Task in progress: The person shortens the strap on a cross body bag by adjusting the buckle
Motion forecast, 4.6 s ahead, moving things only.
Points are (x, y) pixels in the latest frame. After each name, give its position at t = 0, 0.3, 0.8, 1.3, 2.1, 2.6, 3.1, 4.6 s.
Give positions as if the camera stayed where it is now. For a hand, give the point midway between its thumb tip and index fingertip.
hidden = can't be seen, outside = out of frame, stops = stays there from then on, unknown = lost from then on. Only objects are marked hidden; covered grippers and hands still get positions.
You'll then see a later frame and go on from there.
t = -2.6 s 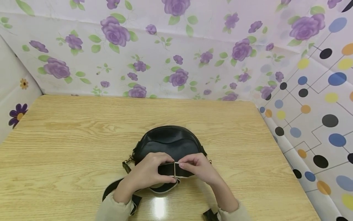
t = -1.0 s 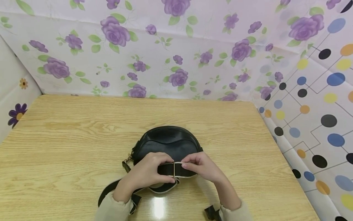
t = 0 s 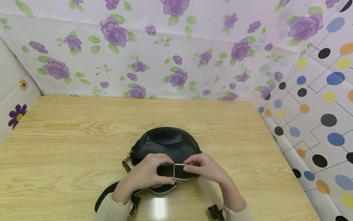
right hand: (181, 167) (181, 166) (178, 166) (174, 167) (184, 167) (183, 173) (185, 172) (181, 168)

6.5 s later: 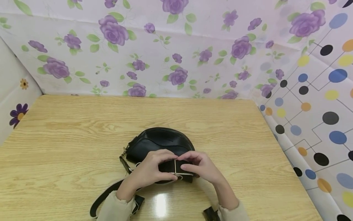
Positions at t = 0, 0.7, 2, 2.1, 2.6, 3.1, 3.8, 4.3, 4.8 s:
right hand: (178, 162) (180, 161) (180, 170) (180, 170) (180, 169) (177, 170) (179, 169) (179, 169) (178, 166)

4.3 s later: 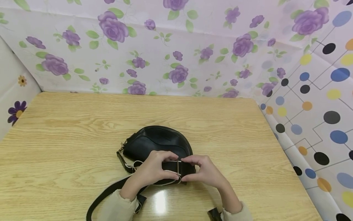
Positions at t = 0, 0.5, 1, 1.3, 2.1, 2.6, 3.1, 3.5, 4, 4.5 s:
left hand: (177, 166) (179, 167) (179, 166) (180, 165) (165, 165) (155, 164) (143, 162) (137, 162) (144, 167) (141, 167)
right hand: (179, 168) (178, 165) (172, 163) (171, 163) (177, 165) (179, 163) (185, 159) (189, 159) stops

